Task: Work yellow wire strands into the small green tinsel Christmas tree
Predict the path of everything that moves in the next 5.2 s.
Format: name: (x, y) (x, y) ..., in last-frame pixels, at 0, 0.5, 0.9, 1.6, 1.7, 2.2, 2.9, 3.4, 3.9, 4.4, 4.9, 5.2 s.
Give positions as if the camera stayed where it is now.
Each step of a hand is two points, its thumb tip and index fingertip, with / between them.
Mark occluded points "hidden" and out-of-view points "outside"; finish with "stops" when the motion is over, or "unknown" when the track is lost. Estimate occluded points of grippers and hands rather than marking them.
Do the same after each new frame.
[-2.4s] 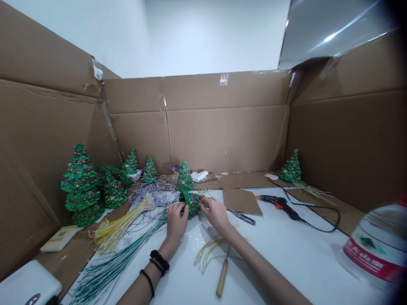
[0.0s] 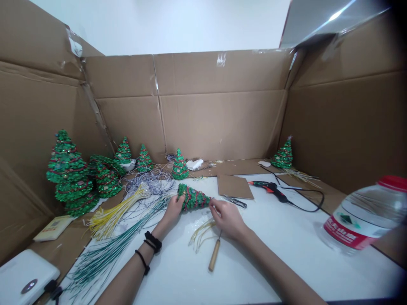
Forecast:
wooden-handled awl: (216, 251) (216, 251) (216, 251) (218, 197) (211, 186) (207, 192) (197, 204) (199, 204) (199, 201) (200, 198) (201, 194) hidden
left hand: (184, 194)/(182, 202) (188, 194)/(186, 202) (189, 193)/(185, 202) (189, 194)/(187, 203) (189, 194)/(187, 203) (188, 194)/(187, 203) (189, 194)/(188, 203) (191, 196)/(188, 206) (191, 195)/(192, 201) stops

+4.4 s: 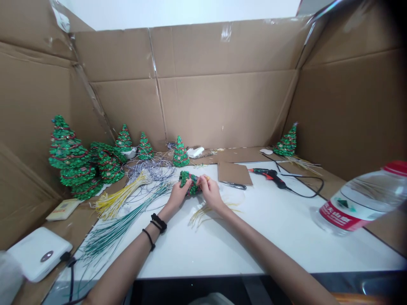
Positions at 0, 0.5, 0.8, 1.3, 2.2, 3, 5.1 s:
right hand: (200, 177)/(198, 186) (195, 181)/(195, 189) (204, 178)/(200, 186) (204, 175)/(201, 185) (207, 174)/(210, 187) (206, 175)/(208, 188) unknown

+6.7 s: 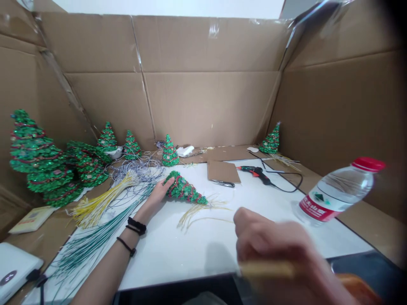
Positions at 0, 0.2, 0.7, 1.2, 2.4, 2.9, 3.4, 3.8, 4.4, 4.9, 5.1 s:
wooden-handled awl: (264, 270) (220, 194) (197, 190) (190, 179) hidden hidden (186, 191) (199, 186) (222, 179) (244, 172) (226, 182)
left hand: (176, 177)/(178, 180) (176, 177)/(179, 180) (175, 178)/(179, 180) (177, 181)/(176, 182) (177, 182)/(179, 183) (179, 183)/(181, 187) (181, 183)/(182, 186) (183, 184)/(185, 186) (184, 183)/(186, 184) (184, 182)/(184, 190) (184, 182)/(182, 191)
right hand: (280, 229)/(227, 237) (211, 182)/(203, 198) (186, 183)/(188, 194) (178, 175)/(185, 188) (184, 174)/(188, 190) (174, 179)/(186, 190) (175, 185)/(187, 197) (188, 176)/(195, 189) (192, 175)/(196, 187) (231, 162)/(233, 178) (221, 174)/(219, 174)

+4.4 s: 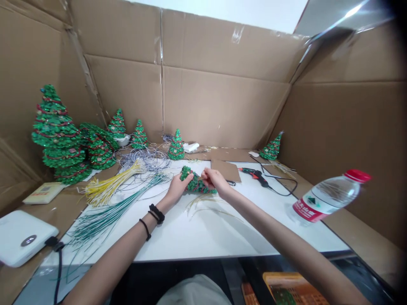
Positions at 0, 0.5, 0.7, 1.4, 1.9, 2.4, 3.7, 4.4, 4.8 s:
wooden-handled awl: (232, 173) (253, 169) (232, 178) (215, 199) (216, 196) (212, 196) (212, 178) (203, 187) (204, 187)
left hand: (193, 175)/(193, 176) (193, 174)/(191, 181) stops
right hand: (203, 168)/(205, 179) (243, 159)/(241, 174) (230, 170)/(227, 170) (212, 197)/(208, 197) (212, 195)/(210, 198) (208, 193)/(207, 197) (205, 172)/(202, 174) (200, 183)/(196, 183) (200, 181)/(197, 183)

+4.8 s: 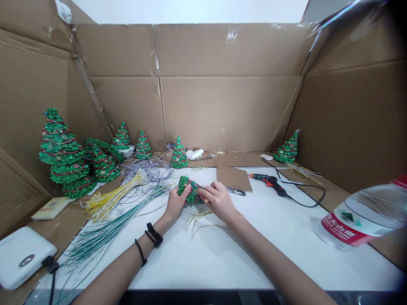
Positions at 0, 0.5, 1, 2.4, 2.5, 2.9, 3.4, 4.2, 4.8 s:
wooden-handled awl: (205, 200) (201, 200) (199, 200) (216, 192) (214, 192) (206, 195) (207, 195) (205, 192) (214, 188)
single yellow wire strand: hidden hidden hidden (204, 193) (204, 193) (198, 191) (190, 189) (175, 193) (173, 191)
left hand: (190, 186)/(190, 194) (191, 186)/(189, 195) (192, 186)/(191, 193) (195, 196)/(197, 192) (196, 196)/(198, 193) (194, 194)/(197, 194) (187, 195)/(189, 197) (184, 194)/(184, 198) unknown
right hand: (201, 193)/(199, 195) (198, 194)/(197, 196) (199, 192)/(197, 196) (207, 190)/(209, 198) (206, 191)/(207, 196) (204, 193)/(205, 198) (206, 193)/(205, 197) (204, 190)/(201, 193) (209, 187)/(207, 190)

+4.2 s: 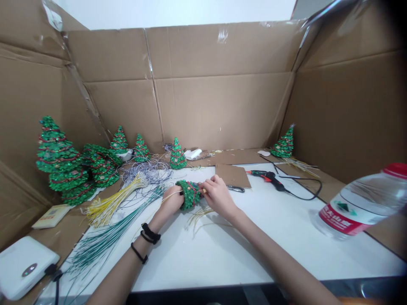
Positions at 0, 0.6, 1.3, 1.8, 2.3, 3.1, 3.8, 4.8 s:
wooden-handled awl: (204, 191) (212, 187) (207, 190) (208, 191) (207, 195) stops
single yellow wire strand: (174, 194) (172, 192) (170, 197) (164, 204) (162, 197) (163, 195) (166, 194) hidden

